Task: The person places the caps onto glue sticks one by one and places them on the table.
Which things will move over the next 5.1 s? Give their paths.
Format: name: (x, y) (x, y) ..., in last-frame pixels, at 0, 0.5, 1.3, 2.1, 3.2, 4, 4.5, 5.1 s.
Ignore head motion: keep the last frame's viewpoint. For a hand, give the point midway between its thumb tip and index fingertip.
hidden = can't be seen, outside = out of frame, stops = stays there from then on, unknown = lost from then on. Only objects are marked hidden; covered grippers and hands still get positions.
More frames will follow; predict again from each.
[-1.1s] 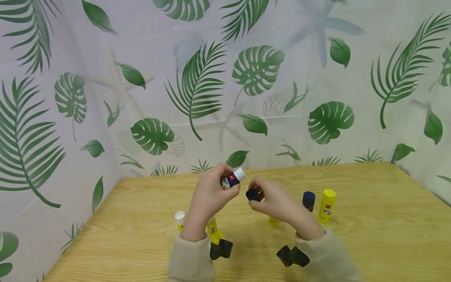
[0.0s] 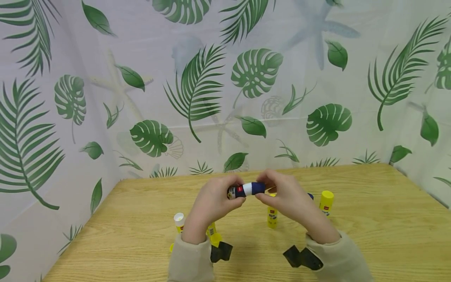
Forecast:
dark blue glue stick: (239, 191) (240, 194) (241, 193) (243, 189) (245, 198) (246, 200) (249, 209) (248, 217)
dark blue cap: (258, 188) (256, 190) (254, 190) (256, 185) (251, 188) (246, 187) (248, 196) (247, 202)
left hand: (250, 189) (252, 191) (253, 190) (256, 186) (256, 190) (254, 190) (256, 197) (254, 202)
right hand: (261, 186) (260, 188) (261, 185) (263, 182) (259, 180) (271, 190) stops

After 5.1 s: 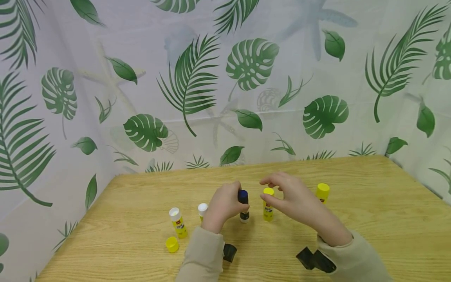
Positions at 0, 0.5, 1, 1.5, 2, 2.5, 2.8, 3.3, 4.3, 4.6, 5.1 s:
yellow glue stick: (203, 214) (203, 214) (203, 214) (203, 214) (203, 214) (203, 214) (203, 214) (212, 221) (184, 191) (182, 187) (188, 185)
left hand: (250, 196) (252, 197) (252, 191) (255, 188) (240, 196) (225, 198) (221, 203) (217, 208) (197, 180) (199, 176) (206, 176)

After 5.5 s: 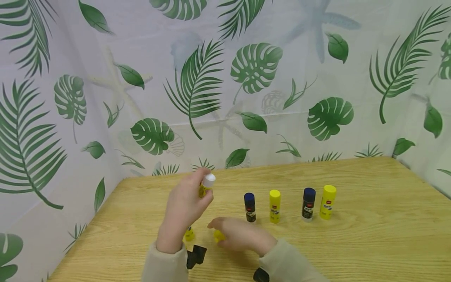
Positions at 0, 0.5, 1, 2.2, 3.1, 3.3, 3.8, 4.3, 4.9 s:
yellow glue stick: (206, 186) (209, 187) (211, 188) (215, 190) (221, 186) (223, 187) (226, 188) (227, 192) (228, 196)
yellow cap: (219, 237) (220, 239) (223, 241) (226, 230) (243, 199) (244, 191) stops
left hand: (218, 179) (222, 180) (223, 181) (226, 184) (232, 180) (234, 183) (239, 184) (241, 190) (240, 193)
right hand: (221, 229) (223, 234) (227, 236) (231, 225) (244, 195) (246, 189) (247, 186) stops

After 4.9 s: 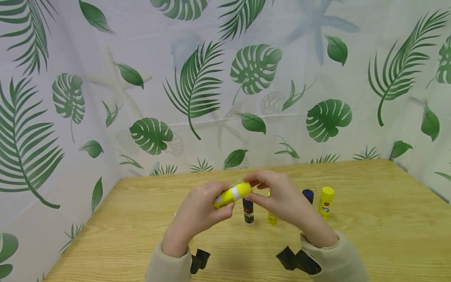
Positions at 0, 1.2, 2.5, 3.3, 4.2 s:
yellow glue stick: (226, 197) (224, 200) (228, 202) (214, 189) (224, 198)
yellow cap: (244, 190) (240, 193) (241, 195) (222, 179) (225, 183)
left hand: (238, 194) (239, 196) (241, 197) (228, 184) (233, 186)
right hand: (249, 186) (248, 188) (248, 191) (261, 192) (259, 194)

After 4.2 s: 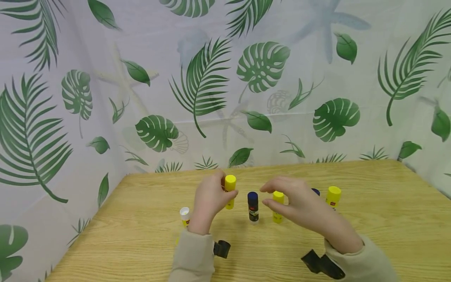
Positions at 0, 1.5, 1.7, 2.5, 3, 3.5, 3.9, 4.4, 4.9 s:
yellow glue stick: (230, 197) (230, 217) stops
yellow cap: (230, 182) (228, 201) stops
yellow glue stick: (185, 218) (185, 218) (185, 218) (185, 218) (185, 218) (185, 218) (185, 218) (197, 226) (197, 226)
left hand: (238, 184) (238, 200) (239, 200) (242, 194) (229, 198) (206, 201) (203, 209) (204, 215) (203, 215)

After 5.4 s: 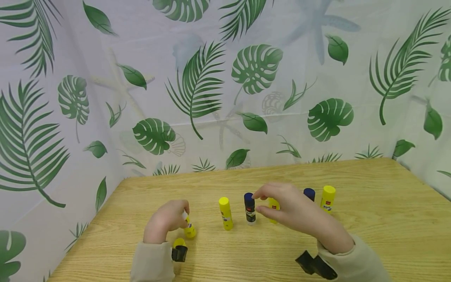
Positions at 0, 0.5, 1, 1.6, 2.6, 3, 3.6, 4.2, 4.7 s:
yellow glue stick: (188, 224) (188, 214) (177, 203) (162, 201) (164, 207) (164, 208) (169, 211) (182, 216) (189, 217)
yellow cap: (179, 243) (179, 243) (179, 243) (179, 243) (180, 246) (187, 248) (198, 247) (205, 238) (214, 213)
left hand: (199, 214) (197, 204) (191, 196) (182, 195) (185, 195) (186, 197) (190, 200) (201, 206) (207, 209)
right hand: (259, 201) (251, 208) (226, 219) (198, 227) (195, 245) (195, 244) (205, 244) (213, 233) (219, 212)

